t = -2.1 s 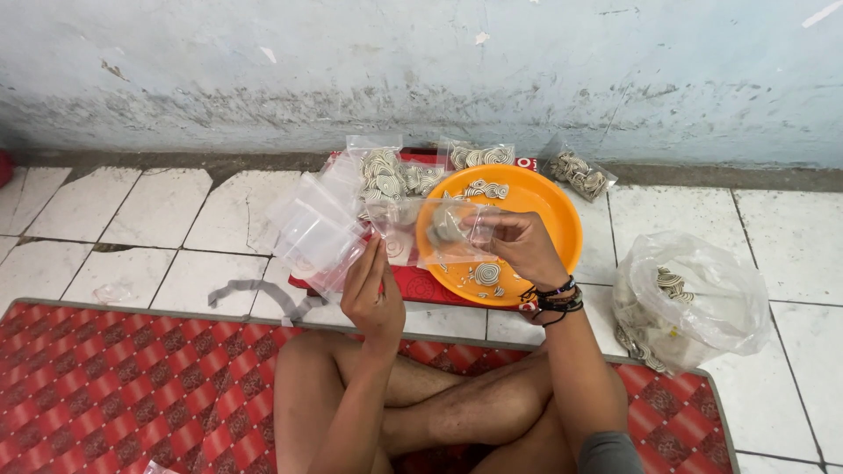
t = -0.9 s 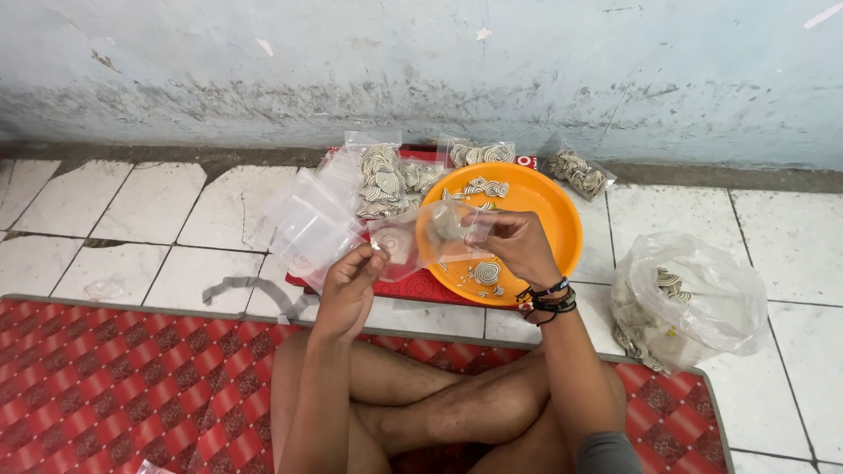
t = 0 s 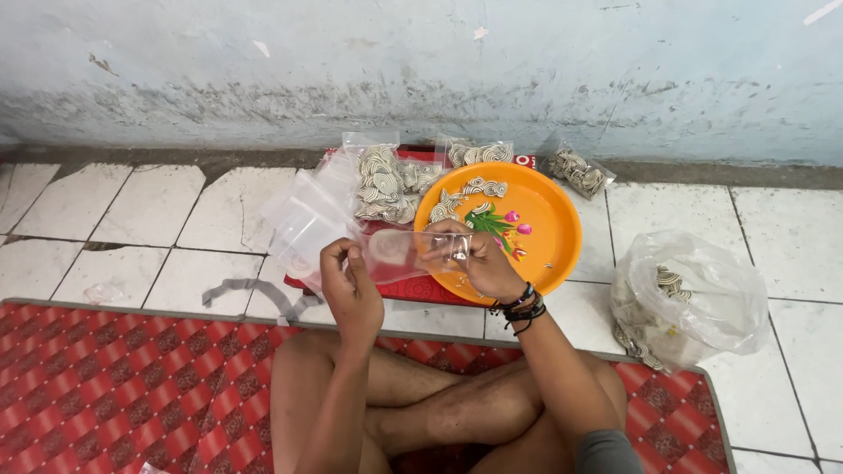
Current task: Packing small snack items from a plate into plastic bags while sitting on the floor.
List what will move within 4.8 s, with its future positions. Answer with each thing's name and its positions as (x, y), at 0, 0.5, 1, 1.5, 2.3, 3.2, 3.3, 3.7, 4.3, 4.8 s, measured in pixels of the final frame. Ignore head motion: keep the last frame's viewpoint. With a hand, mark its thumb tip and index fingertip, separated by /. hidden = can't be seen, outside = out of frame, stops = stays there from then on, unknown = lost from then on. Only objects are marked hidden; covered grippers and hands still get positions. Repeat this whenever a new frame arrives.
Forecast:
left hand: (353, 249)/(359, 245) (355, 250)/(362, 250) (354, 258)/(356, 263) (366, 261)/(372, 256) (379, 258)/(358, 231) (432, 265)/(425, 227) (425, 261)/(423, 228) (440, 265)/(425, 233) (443, 268)/(412, 230) (439, 266)/(415, 229)
right hand: (437, 254)/(426, 257) (443, 258)/(442, 235) (444, 270)/(435, 231) (446, 279)/(439, 236) (456, 262)/(455, 224) (488, 271)/(495, 251) (488, 285)/(495, 262) (484, 271)/(482, 272) (460, 236)/(456, 226) (461, 259)/(452, 237)

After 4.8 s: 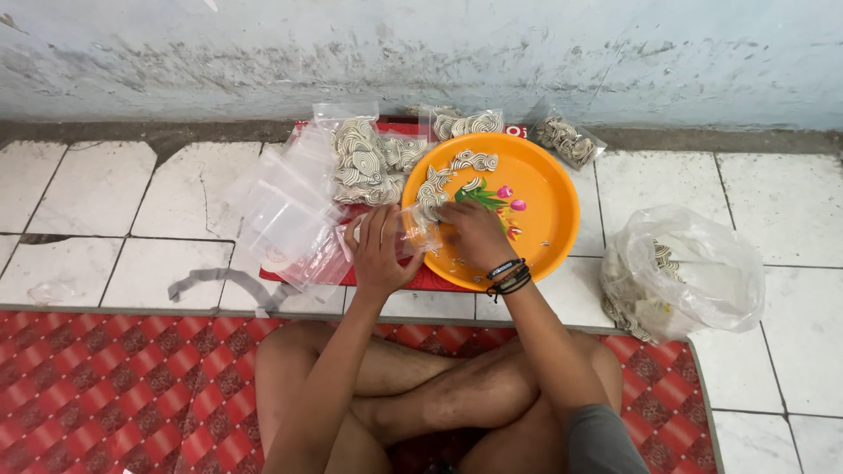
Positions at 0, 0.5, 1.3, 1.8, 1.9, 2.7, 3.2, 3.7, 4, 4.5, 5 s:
right hand: (449, 236)/(438, 211) (467, 211)/(460, 204) (452, 204)/(449, 192) (444, 237)/(433, 223) (446, 236)/(439, 223) (431, 216)/(439, 214) (464, 231)/(464, 217) (459, 228)/(450, 218) (455, 237)/(453, 229) (481, 224)/(481, 223) (447, 246)/(449, 229)

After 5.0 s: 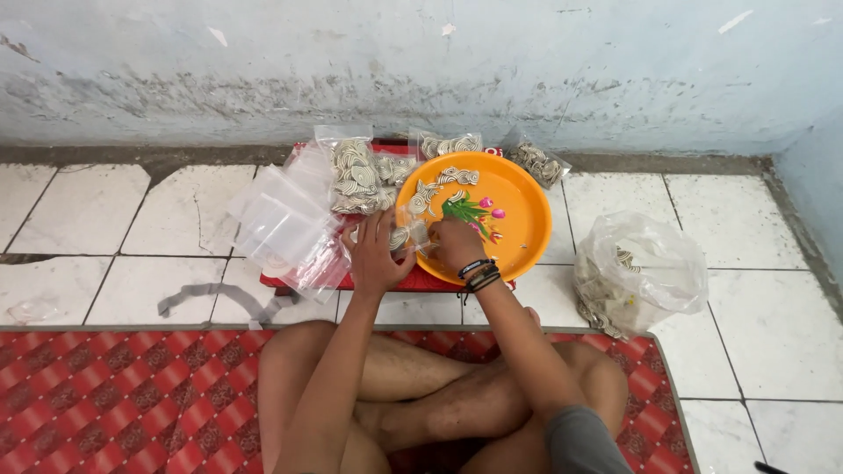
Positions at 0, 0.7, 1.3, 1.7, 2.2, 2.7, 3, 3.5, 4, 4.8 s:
right hand: (432, 252)/(433, 238) (428, 247)/(429, 242) (438, 221)/(440, 218) (433, 217)/(430, 213) (436, 260)/(434, 250) (424, 224)/(430, 217) (449, 244)/(456, 244) (436, 264)/(429, 252) (437, 265)/(431, 263) (446, 274)/(439, 262)

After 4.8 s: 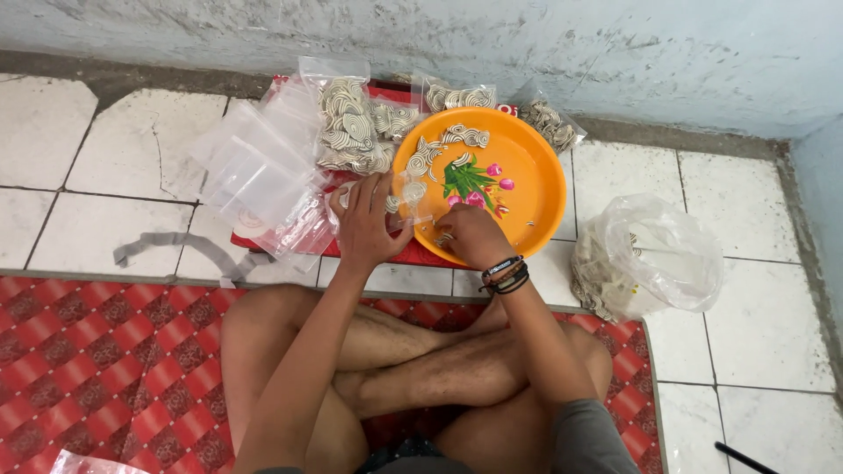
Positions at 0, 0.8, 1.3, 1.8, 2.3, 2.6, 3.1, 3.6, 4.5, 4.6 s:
right hand: (447, 244)/(440, 229) (436, 240)/(430, 236) (431, 236)/(424, 234) (442, 204)/(439, 194) (437, 199)/(431, 178) (440, 195)/(440, 186) (433, 234)/(433, 231) (447, 207)/(448, 197) (450, 186)/(464, 178) (447, 183)/(451, 183)

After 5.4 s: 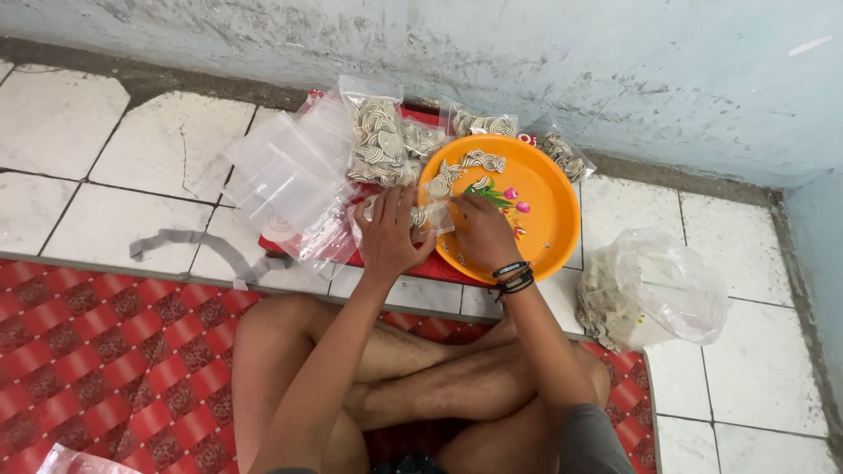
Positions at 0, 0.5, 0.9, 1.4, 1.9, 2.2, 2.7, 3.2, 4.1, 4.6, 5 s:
round spiral cracker: hidden (445, 216) (474, 199) (422, 219) (426, 220) (426, 219) (423, 221) (424, 221) (419, 223) stops
striped cracker piece: hidden hidden hidden hidden hidden hidden (504, 204) (453, 207) (435, 217) hidden hidden
right hand: (455, 229)/(451, 200) (455, 220)/(445, 205) (481, 200)/(481, 188) (466, 197)/(468, 189) (456, 194)/(441, 176) (470, 211)/(470, 202) (503, 204)/(510, 195) (464, 209)/(461, 199) (467, 206)/(457, 191) (474, 223)/(484, 194) (462, 241)/(456, 231)

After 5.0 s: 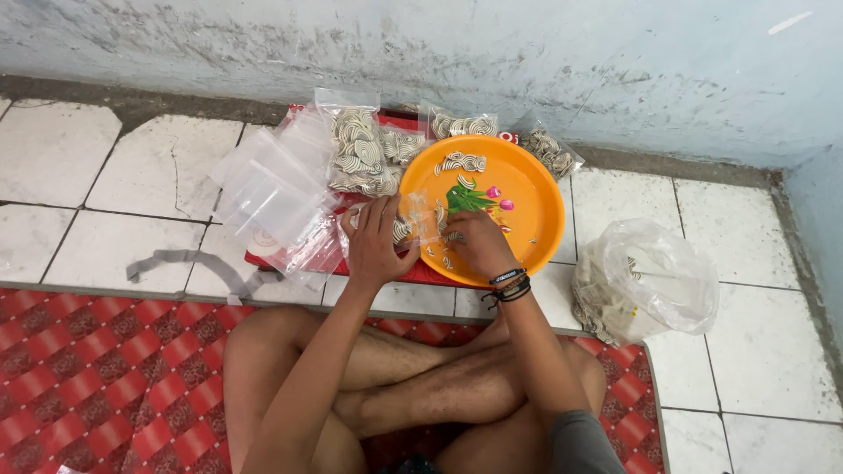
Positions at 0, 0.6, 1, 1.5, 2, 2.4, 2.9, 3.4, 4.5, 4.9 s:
round spiral cracker: hidden hidden (468, 205) (436, 196) (450, 195) (433, 220) hidden hidden hidden hidden
right hand: (448, 243)/(442, 232) (453, 228)/(446, 219) (468, 201)/(468, 196) (430, 208)/(426, 201) (461, 201)/(457, 186) (446, 225)/(434, 215) (436, 222)/(434, 213) (436, 187)/(433, 185) (441, 252)/(442, 249) (435, 265)/(441, 251)

